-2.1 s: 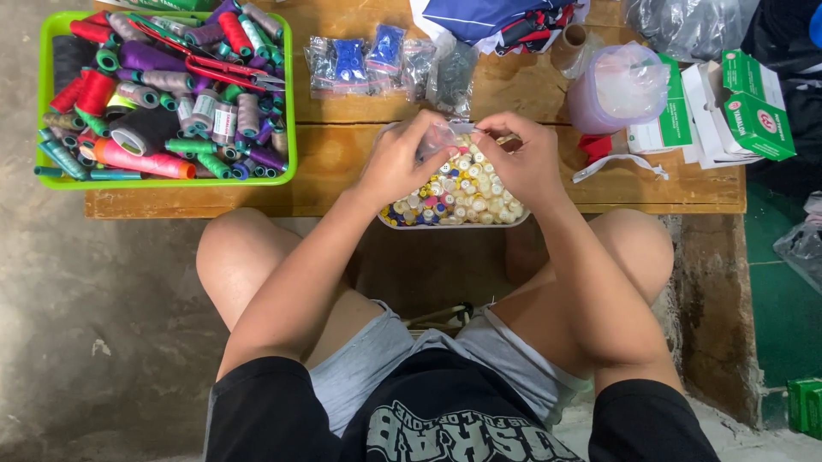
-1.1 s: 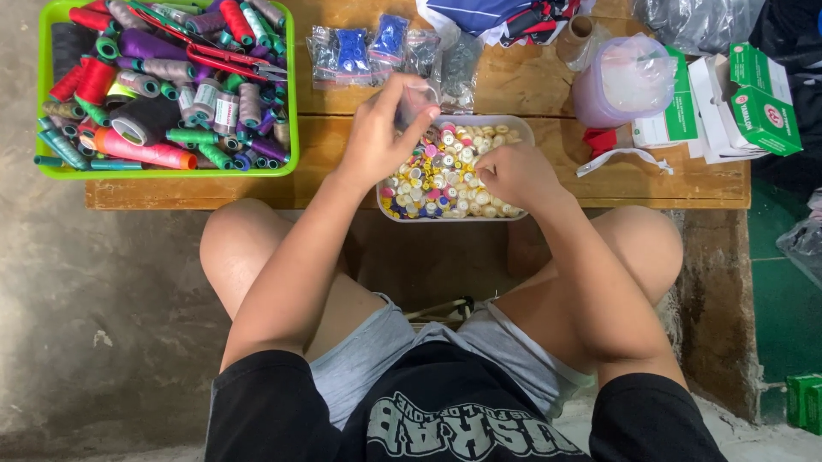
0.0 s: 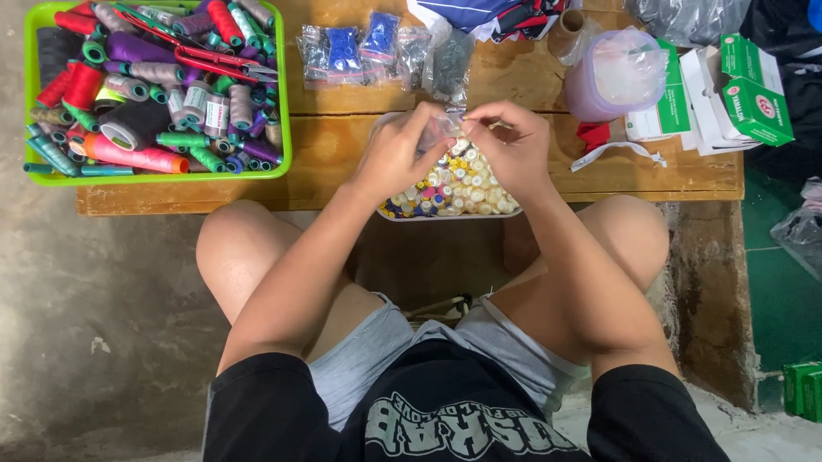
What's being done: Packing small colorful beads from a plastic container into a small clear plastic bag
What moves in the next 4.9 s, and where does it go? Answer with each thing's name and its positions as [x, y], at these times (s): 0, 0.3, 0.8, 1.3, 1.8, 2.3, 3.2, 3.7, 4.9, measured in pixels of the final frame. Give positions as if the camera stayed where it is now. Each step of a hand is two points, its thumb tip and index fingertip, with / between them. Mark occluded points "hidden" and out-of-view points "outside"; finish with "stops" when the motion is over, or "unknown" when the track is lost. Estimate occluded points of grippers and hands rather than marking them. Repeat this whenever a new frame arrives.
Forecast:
small clear plastic bag: [439, 131] [437, 133] [440, 127] [428, 118] [423, 115] [425, 115] [413, 101] [430, 116] [415, 106]
blue button bead: hidden hidden hidden hidden hidden hidden [445, 142] [487, 111] hidden
left hand: [447, 143]/[443, 119] [450, 145]/[446, 120] [456, 138]/[447, 117] [445, 126]/[431, 105] [439, 122]/[426, 100] [443, 122]/[430, 100] [432, 107]/[415, 90] [446, 125]/[433, 106] [434, 111]/[424, 94]
right hand: [463, 123]/[469, 115] [457, 119]/[457, 114] [469, 107]/[469, 111] [444, 170]/[440, 175] [410, 199]/[408, 199] [400, 210]/[384, 202] [448, 147]/[447, 150] [487, 115]/[484, 114] [440, 173]/[445, 179]

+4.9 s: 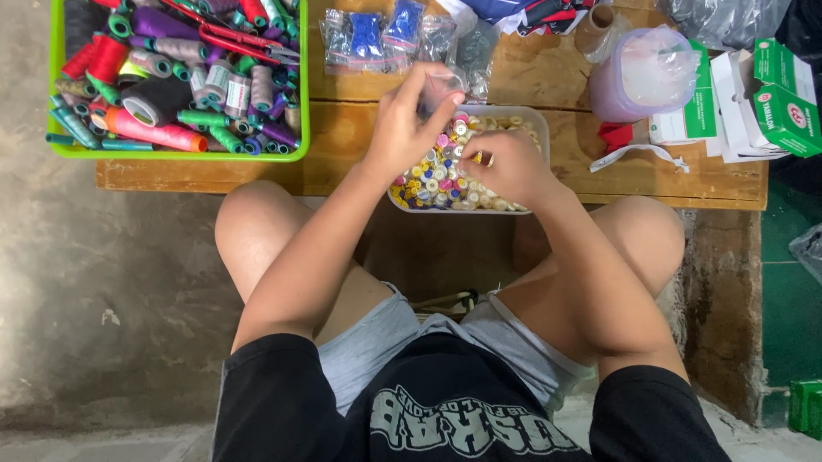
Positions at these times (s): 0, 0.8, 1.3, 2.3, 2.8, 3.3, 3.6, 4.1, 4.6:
small clear plastic bag: [441, 91] [444, 91] [443, 93] [447, 98] [447, 99] [449, 100] [450, 101] [443, 94] [458, 109]
left hand: [460, 97]/[450, 79] [462, 96]/[451, 77] [462, 99]/[450, 80] [465, 104]/[453, 83] [467, 105]/[453, 87] [466, 107]/[454, 87] [467, 108]/[456, 88] [464, 102]/[449, 82] [476, 121]/[465, 98]
right hand: [459, 163]/[463, 169] [437, 168]/[441, 171] [444, 167]/[425, 164] [430, 166]/[432, 171] [452, 165]/[455, 170] [447, 162]/[448, 171] [443, 166]/[452, 174] [485, 112]/[489, 108] [487, 110]/[489, 109]

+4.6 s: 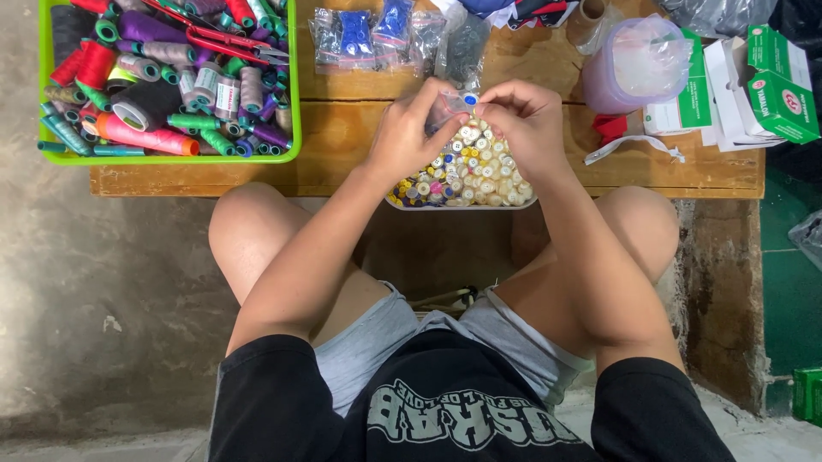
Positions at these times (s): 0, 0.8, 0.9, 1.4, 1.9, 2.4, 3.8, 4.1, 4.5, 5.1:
small clear plastic bag: [446, 108] [450, 110] [454, 118] [442, 105] [440, 95] [437, 94] [445, 109] [444, 111] [454, 120] [438, 93]
left hand: [465, 119]/[453, 96] [461, 122]/[456, 107] [458, 124]/[462, 114] [447, 114]/[450, 104] [452, 104]/[436, 102] [451, 103]/[438, 95] [464, 120]/[447, 113] [462, 120]/[444, 115] [471, 131]/[454, 123] [451, 100]/[450, 86]
right hand: [475, 108]/[478, 106] [470, 106]/[477, 96] [459, 115]/[459, 108] [501, 91]/[493, 95] [483, 144]/[479, 145] [485, 137]/[481, 143] [472, 99]/[479, 95] [469, 101]/[478, 103] [478, 114]/[486, 112] [490, 139]/[484, 150]

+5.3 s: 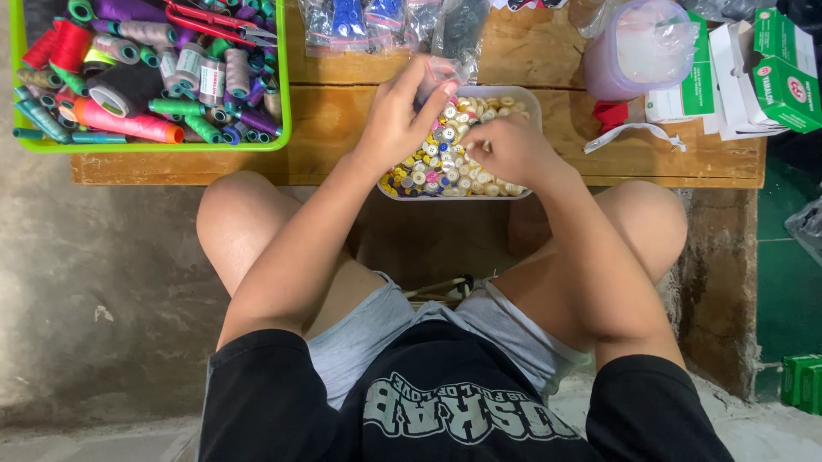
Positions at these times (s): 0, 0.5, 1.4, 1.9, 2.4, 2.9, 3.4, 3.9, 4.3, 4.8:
small clear plastic bag: [438, 78] [434, 79] [436, 79] [434, 77] [445, 90] [440, 88] [464, 68] [462, 68] [442, 87] [431, 86]
left hand: [451, 87]/[450, 73] [447, 88]/[446, 72] [449, 87]/[444, 75] [446, 86]/[439, 75] [461, 101]/[456, 87] [460, 98]/[456, 82] [453, 96]/[454, 75] [459, 107]/[457, 56] stops
right hand: [472, 147]/[462, 152] [456, 141]/[468, 154] [431, 151]/[426, 151] [433, 142]/[440, 149] [477, 84]/[480, 81] [458, 91]/[454, 87] [503, 55]/[495, 56] [495, 59]/[489, 57] [454, 85]/[448, 80] [454, 88]/[443, 69]

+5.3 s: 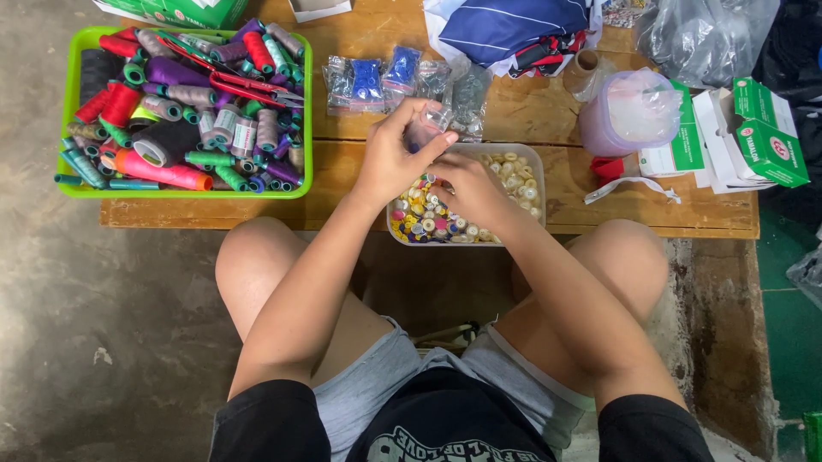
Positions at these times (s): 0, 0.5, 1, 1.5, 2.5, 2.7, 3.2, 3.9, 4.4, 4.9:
small clear plastic bag: [428, 126] [428, 126] [430, 130] [429, 128] [437, 130] [440, 134] [445, 134] [509, 150] [427, 138] [424, 146]
left hand: [452, 137]/[438, 111] [451, 138]/[439, 113] [455, 141]/[443, 117] [455, 143]/[443, 114] [462, 145]/[447, 118] [462, 150]/[448, 124] [469, 145]/[450, 120] [540, 177]/[526, 129] [460, 150]/[442, 120] [452, 152]/[433, 129]
right hand: [434, 184]/[421, 171] [437, 183]/[434, 185] [421, 188]/[428, 185] [447, 176]/[447, 172] [467, 179]/[461, 182] [453, 193]/[447, 187] [450, 178]/[445, 170] [320, 214]/[326, 213] [408, 259]/[411, 260] [447, 197]/[450, 198]

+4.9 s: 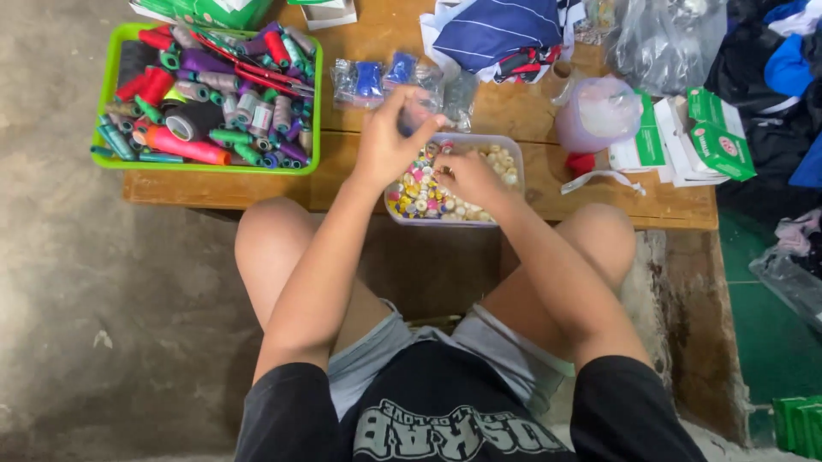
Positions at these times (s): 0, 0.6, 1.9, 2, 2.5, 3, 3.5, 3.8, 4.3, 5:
small clear plastic bag: [419, 113] [441, 105] [440, 108] [443, 112] [450, 114] [447, 127] [458, 137] [454, 137] [444, 116] [445, 121]
left hand: [442, 119]/[427, 100] [460, 113]/[445, 94] [457, 122]/[437, 101] [455, 125]/[441, 106] [461, 130]/[447, 106] [455, 141]/[446, 122] [465, 156]/[456, 134] [462, 156]/[452, 135] [455, 130]/[440, 112] [458, 137]/[442, 118]
right hand: [438, 176]/[441, 177] [441, 174]/[440, 175] [460, 164]/[458, 169] [448, 197]/[441, 194] [454, 192]/[452, 199] [479, 136]/[485, 129] [469, 140]/[459, 134] [463, 141]/[458, 134] [415, 203]/[410, 191] [424, 190]/[417, 194]

